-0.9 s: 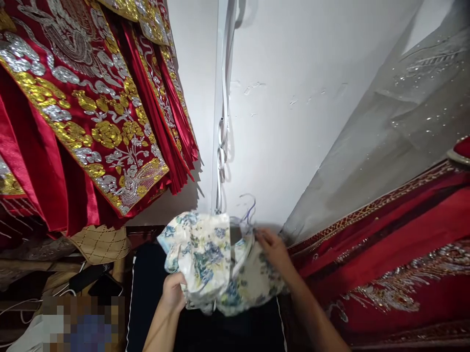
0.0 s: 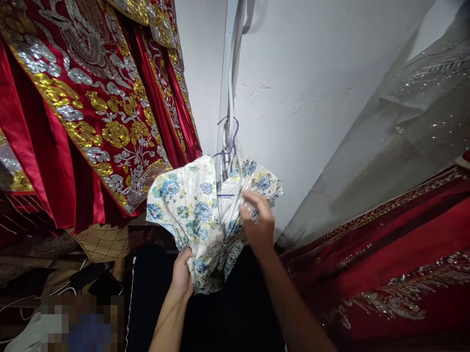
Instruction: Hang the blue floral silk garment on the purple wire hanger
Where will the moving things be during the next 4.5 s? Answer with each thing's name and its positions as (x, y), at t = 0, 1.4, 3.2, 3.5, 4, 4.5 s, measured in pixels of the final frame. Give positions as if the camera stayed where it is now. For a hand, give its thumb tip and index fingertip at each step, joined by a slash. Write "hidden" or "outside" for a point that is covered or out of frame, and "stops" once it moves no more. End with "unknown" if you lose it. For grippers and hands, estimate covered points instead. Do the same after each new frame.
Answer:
blue floral silk garment: (209, 217) (224, 207) (220, 266) (229, 237) (210, 236) (222, 232)
purple wire hanger: (224, 166) (237, 159) (237, 159) (237, 159) (237, 159) (244, 174)
left hand: (195, 253)/(192, 257) (228, 250)/(228, 256) (226, 231)/(231, 227) (213, 221)/(209, 238) (174, 233)/(164, 241) (187, 172)/(197, 165)
right hand: (241, 206)/(241, 195) (247, 168)/(243, 177) unknown

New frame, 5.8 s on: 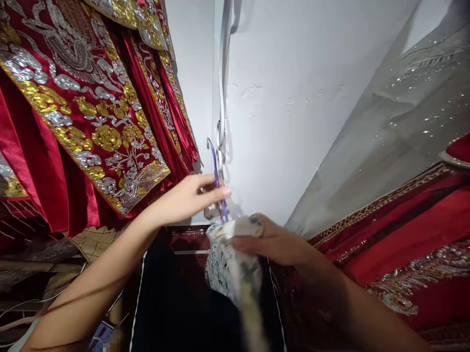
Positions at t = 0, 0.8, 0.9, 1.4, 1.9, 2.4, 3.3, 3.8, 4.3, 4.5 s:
blue floral silk garment: (234, 262) (200, 200) (202, 201) (206, 212) (201, 210) (198, 209) (215, 208) (207, 207) (215, 225) (221, 228)
purple wire hanger: (219, 191) (216, 143) (221, 146) (217, 157) (217, 165) (212, 162) stops
left hand: (228, 190)/(226, 197) (145, 168)/(173, 164) (146, 181)/(172, 173) (192, 218)/(185, 208) (193, 229)/(185, 220) (185, 238)/(170, 231) (211, 211)/(208, 199) (155, 160)/(162, 165) (177, 222)/(184, 227) (219, 240)/(226, 240)
right hand: (235, 231)/(236, 238) (235, 161)/(241, 139) (244, 164)/(250, 142) (234, 210)/(231, 203) (216, 229)/(214, 237) (215, 233)/(216, 245) (220, 172)/(218, 177) (221, 199)/(221, 206) (220, 224)/(219, 235) (230, 218)/(206, 232)

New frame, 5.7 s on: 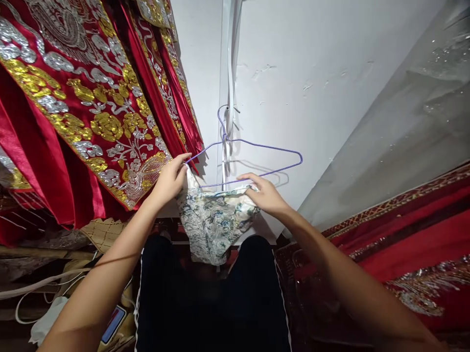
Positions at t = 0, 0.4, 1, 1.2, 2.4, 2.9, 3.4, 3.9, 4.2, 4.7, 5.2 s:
blue floral silk garment: (215, 217) (230, 204) (231, 204) (228, 204) (206, 207) (218, 210) (216, 211) (224, 200) (220, 201) (228, 210) (221, 202)
purple wire hanger: (235, 160) (225, 152) (222, 152) (223, 151) (234, 162) (228, 162) stops
left hand: (186, 170)/(194, 160) (179, 157)/(181, 156) (189, 157)/(188, 161) (187, 158)/(183, 159) (167, 193)/(190, 196) (222, 247)/(223, 231) (207, 242)/(198, 228) (227, 248)/(232, 248) (229, 249)/(233, 249) (235, 171)/(240, 167) unknown
right hand: (249, 188)/(242, 179) (279, 168)/(277, 169) unknown

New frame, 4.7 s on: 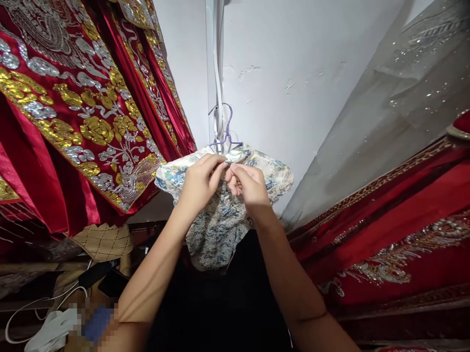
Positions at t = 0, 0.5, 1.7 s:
blue floral silk garment: (222, 205) (216, 199) (224, 222)
right hand: (231, 165)/(227, 180) (226, 220)/(223, 234) (239, 185)/(236, 167)

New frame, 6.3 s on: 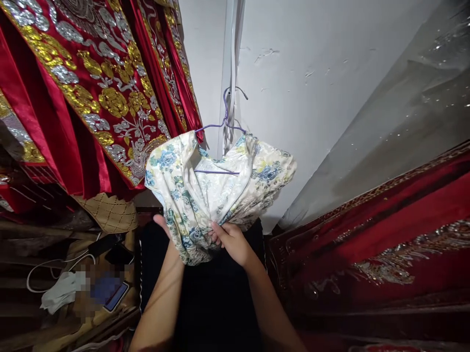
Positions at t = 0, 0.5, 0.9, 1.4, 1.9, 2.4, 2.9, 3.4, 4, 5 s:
blue floral silk garment: (211, 194) (218, 190) (219, 185) (218, 195) (215, 191) (233, 204) (228, 214) (251, 229) (219, 198) (232, 197)
purple wire hanger: (222, 147) (201, 143) (201, 143) (201, 143) (201, 143) (201, 143) (201, 143) (201, 143) (201, 143) (241, 145)
left hand: (206, 214)/(210, 207) (211, 223)/(202, 208) (223, 230)/(223, 234) (221, 156)/(222, 148) (152, 174)/(162, 176) (224, 207)/(226, 210) (215, 193)/(227, 198) (220, 216)/(209, 219) (182, 183)/(176, 186) (193, 150)/(197, 154)
right hand: (213, 222)/(213, 241) (220, 221)/(221, 235) (230, 177)/(229, 190) (226, 149)/(223, 162) (223, 201)/(223, 214) (238, 198)/(221, 205) (224, 222)/(228, 223) (266, 199)/(268, 203) (249, 168)/(252, 174) (290, 164)/(301, 141)

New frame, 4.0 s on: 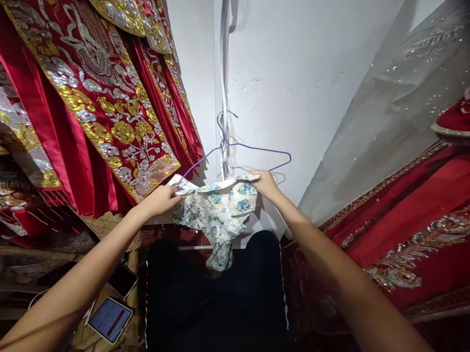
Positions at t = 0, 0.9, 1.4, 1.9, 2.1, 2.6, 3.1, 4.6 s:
blue floral silk garment: (220, 210) (232, 209) (238, 208) (234, 205) (234, 204) (234, 200) (230, 203) (219, 198)
purple wire hanger: (231, 161) (237, 160) (240, 156) (235, 155) (236, 154) (222, 151) (221, 155) (243, 149)
left hand: (184, 198)/(179, 201) (193, 167)/(196, 170) (193, 166)/(193, 169) (191, 165)/(190, 169) (190, 165)/(189, 169) (196, 149)/(197, 148) (182, 155)/(181, 162) (170, 188)/(191, 184)
right hand: (246, 180)/(250, 185) (282, 174)/(289, 152) (296, 174)/(291, 171) unknown

